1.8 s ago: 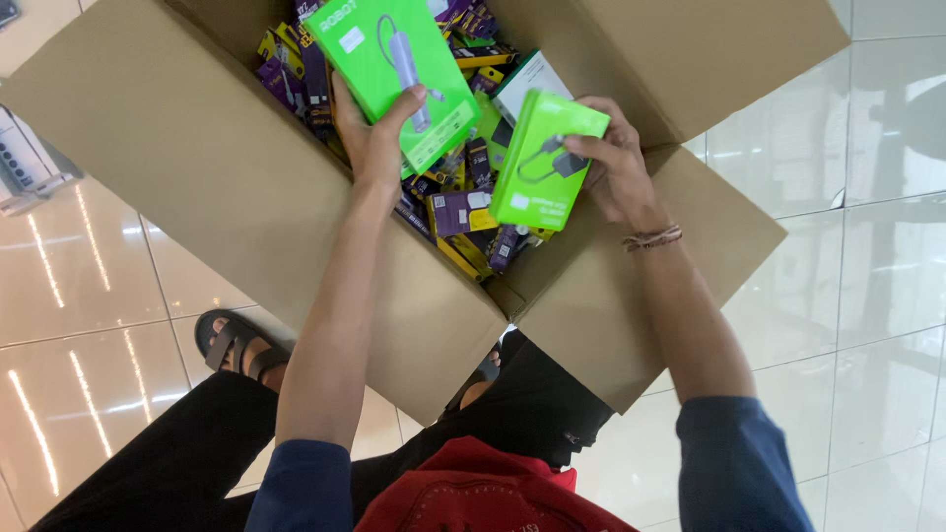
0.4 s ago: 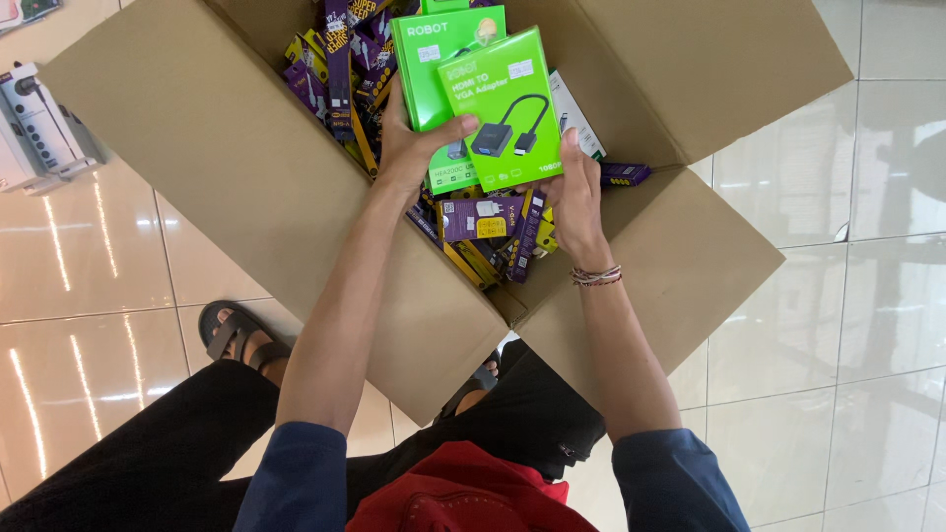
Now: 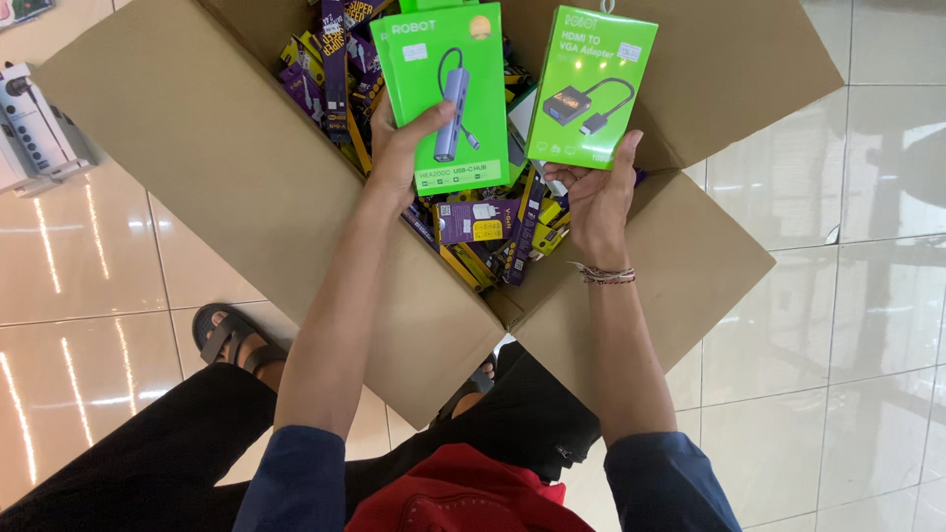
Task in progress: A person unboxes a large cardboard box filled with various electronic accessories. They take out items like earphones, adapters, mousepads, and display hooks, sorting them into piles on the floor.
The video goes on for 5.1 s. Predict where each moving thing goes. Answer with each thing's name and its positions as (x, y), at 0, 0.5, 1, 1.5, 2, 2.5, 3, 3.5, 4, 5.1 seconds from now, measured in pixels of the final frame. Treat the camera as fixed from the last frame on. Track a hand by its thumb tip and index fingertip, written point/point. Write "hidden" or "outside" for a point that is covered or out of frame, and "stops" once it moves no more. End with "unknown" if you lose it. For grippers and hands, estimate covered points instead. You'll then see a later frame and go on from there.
green USB-C hub box (silver hub picture): (448, 99) (395, 92) (348, 89) (351, 80) (391, 113) (393, 123) (391, 121) (416, 51) (342, 70) (399, 40)
green USB hub box (dark hub picture): (384, 66) (348, 66) (291, 47) (303, 52) (346, 84) (352, 97) (355, 95) (367, 78) (361, 63) outside
green HDMI to VGA adapter box: (591, 89) (441, 93) (387, 79) (405, 70) (444, 104) (424, 103) (445, 123) (431, 70) (322, 101) (414, 23)
green HDMI switch/splitter box: (508, 144) (508, 144) (474, 118) (533, 126) (549, 113) (482, 131) (560, 108) (438, 133) (269, 52) outside
white UGREEN cable box: (523, 118) (523, 118) (523, 118) (523, 118) (523, 118) (523, 118) (523, 118) (523, 118) (539, 134) (496, 72)
left hand: (451, 117)/(432, 90) (411, 99)/(338, 84) (352, 92)/(331, 68) (369, 82)/(339, 53) (417, 122)/(368, 89) (417, 132)/(385, 109) (419, 137)/(393, 109) (407, 156)/(390, 95) (228, 70)/(270, 38) outside
right hand: (635, 146)/(582, 131) (543, 122)/(529, 156) (474, 182)/(459, 93) (579, 129)/(570, 148) (590, 124)/(586, 130) (530, 161)/(548, 104) (586, 140)/(588, 120) (465, 161)/(492, 135) (559, 106)/(531, 123) (458, 71)/(480, 47)

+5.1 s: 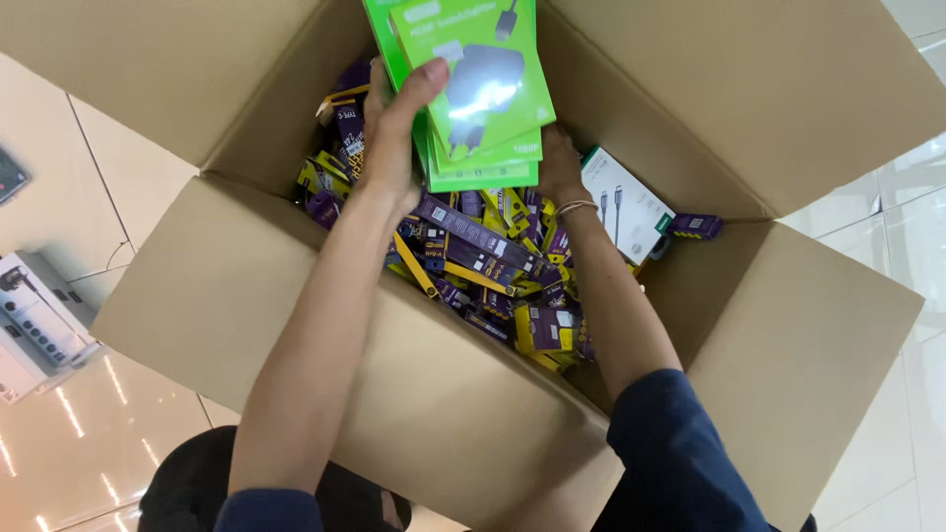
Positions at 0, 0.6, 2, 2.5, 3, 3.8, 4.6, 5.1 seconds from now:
green USB-C hub box (silver hub picture): (466, 174) (450, 269) (486, 126) (398, 231) (417, 244) (404, 227) stops
green USB hub box (dark hub picture): (392, 52) (389, 144) (311, 88) (306, 90) (334, 90) (299, 74) (303, 61) (303, 78)
green HDMI to VGA adapter box: (480, 154) (467, 253) (412, 191) (414, 190) (424, 202) (403, 184) (408, 198) (409, 197)
green HDMI switch/splitter box: (476, 74) (470, 191) (404, 146) (407, 141) (421, 156) (398, 129) (389, 140) (387, 134)
green computer mouse box: hidden hidden (512, 119) (578, 155) (511, 156) stops
left hand: (442, 80)/(386, 58) (458, 188)/(425, 162) (380, 159)/(349, 124) (379, 158)/(346, 129) (400, 163)/(365, 129) (369, 133)/(333, 102) (362, 152)/(339, 105) (356, 144)/(340, 95)
right hand: (500, 163)/(519, 131) (508, 145)/(513, 135) (574, 213)/(587, 192) (650, 164)/(644, 152) (563, 168)/(557, 154) (538, 169)/(547, 153) (472, 265)/(457, 213) (531, 224)/(519, 197)

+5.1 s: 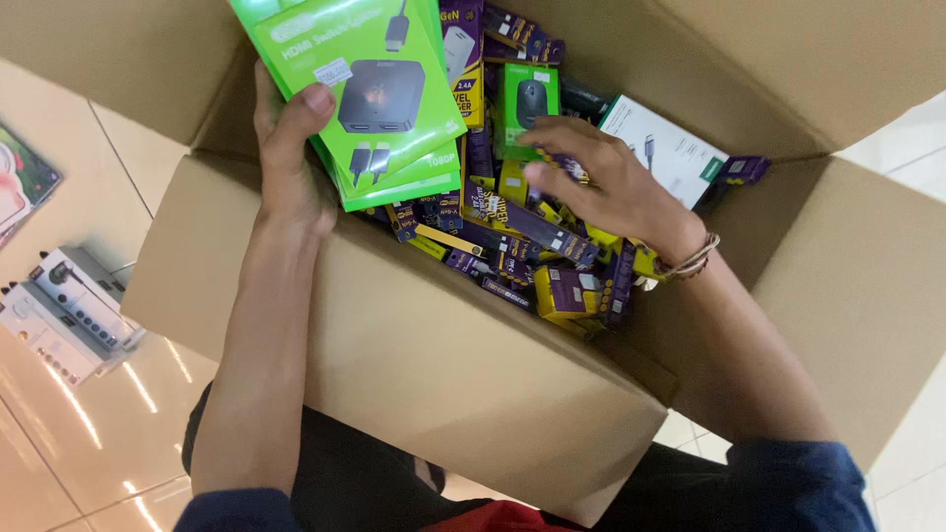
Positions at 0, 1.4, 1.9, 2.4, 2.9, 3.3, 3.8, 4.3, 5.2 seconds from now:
green USB-C hub box (silver hub picture): (387, 195) outside (15, 249) (72, 256) (65, 229) (79, 245) (54, 261) (80, 282) (110, 306)
green USB hub box (dark hub picture): (263, 37) outside outside outside outside outside hidden hidden hidden
green HDMI to VGA adapter box: (396, 160) hidden outside outside outside outside outside outside outside
green HDMI switch/splitter box: (364, 92) outside (83, 296) (97, 282) (115, 268) (125, 272) (106, 295) (89, 282) (87, 263)
left hand: (328, 106)/(310, 54) outside (24, 311)/(23, 269) (106, 289)/(0, 265) (100, 278)/(96, 271) (113, 287)/(115, 294) (102, 320)/(98, 326) (113, 316)/(67, 312) (107, 325)/(55, 293)
right hand: (531, 178)/(519, 150) outside (124, 302)/(109, 262) (123, 280)/(46, 220) (112, 285)/(125, 247) (133, 283)/(158, 261) (109, 296)/(143, 264) (115, 281)/(123, 255) (114, 262)/(92, 229)

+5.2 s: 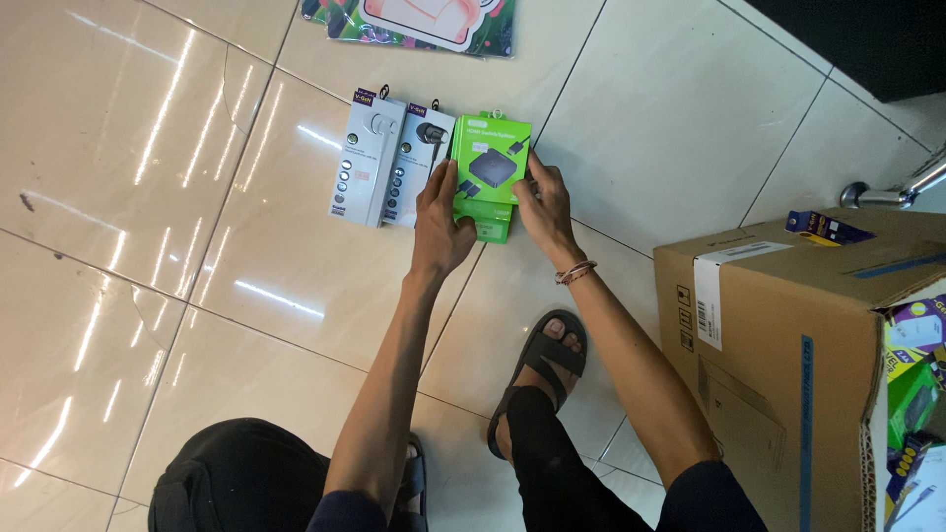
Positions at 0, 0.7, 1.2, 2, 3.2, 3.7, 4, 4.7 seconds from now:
green USB-C hub box (silver hub picture): (485, 219) (478, 175) (486, 186) (549, 193) (520, 193) (488, 174) (523, 175) (541, 185)
green HDMI to VGA adapter box: (488, 166) (522, 187) (550, 186) (590, 219) stops
green HDMI switch/splitter box: (492, 163) (548, 177) (579, 181) (608, 204) (601, 213) (612, 201) (620, 210) (632, 219)
left hand: (465, 230)/(456, 165) (495, 245)/(489, 177) (512, 254)/(471, 189) (565, 269)/(539, 198) (546, 261)/(511, 199) (522, 237)/(484, 191) (541, 236)/(534, 185) (547, 252)/(545, 195)
right hand: (518, 188)/(526, 144) (541, 190)/(569, 175) (573, 195)/(594, 187) (597, 215)/(612, 208) (597, 225)/(604, 223) (631, 209)/(625, 209) (643, 211)/(638, 209) (652, 217)/(648, 215)

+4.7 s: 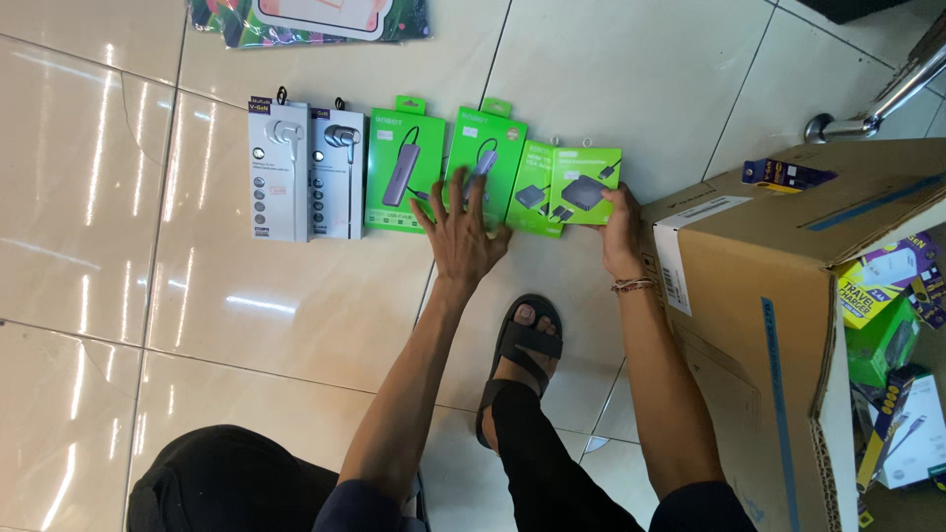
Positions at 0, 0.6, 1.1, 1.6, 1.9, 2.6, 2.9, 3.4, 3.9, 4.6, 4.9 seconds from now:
green USB hub box (dark hub picture): (402, 170) (403, 160) (411, 147) stops
green HDMI switch/splitter box: (585, 186) (492, 68) (464, 60) stops
green computer mouse box: (884, 343) (884, 343) (884, 343) (884, 343) (884, 343) (884, 343) (884, 343) (890, 343) (850, 364) (838, 378) (856, 361)
white UGREEN cable box: (908, 432) (908, 432) (908, 432) (908, 432) (908, 432) (908, 432) (908, 432) (908, 432) (908, 432) (903, 421) (931, 439)
left hand: (498, 236)/(484, 178) (493, 229)/(464, 164) (466, 137)/(454, 172) (446, 166)/(445, 151) (464, 190)/(471, 188) outside outside/(937, 434) (923, 399)/(888, 354) (881, 409)/(868, 352) (911, 417)/(900, 393) (945, 456)/(925, 412)
right hand: (603, 182)/(600, 180) (509, 78)/(508, 76) (532, 98)/(523, 111) (552, 161)/(581, 126) (608, 183)/(637, 143) outside outside (921, 389)/(931, 377) (928, 476)/(907, 436) (909, 454)/(920, 471) outside

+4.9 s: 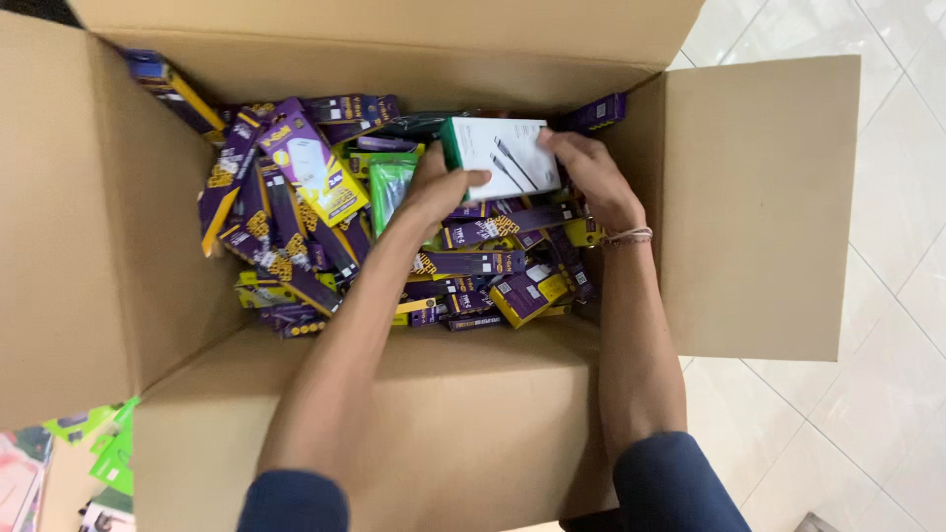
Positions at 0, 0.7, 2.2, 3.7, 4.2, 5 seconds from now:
green computer mouse box: (392, 192) (392, 192) (392, 192) (400, 197) (409, 201) (409, 201)
white UGREEN cable box: (501, 157) outside outside stops
purple and yellow travel charger box: (313, 163) (313, 163) (313, 163) (317, 167) (295, 175) (375, 173)
left hand: (490, 183)/(467, 157) outside outside (328, 187)/(293, 185) (277, 188)/(281, 167) (343, 211)/(359, 186)
right hand: (537, 137)/(534, 141) outside outside (386, 197)/(371, 175) (375, 186)/(371, 186) (417, 308)/(412, 273)

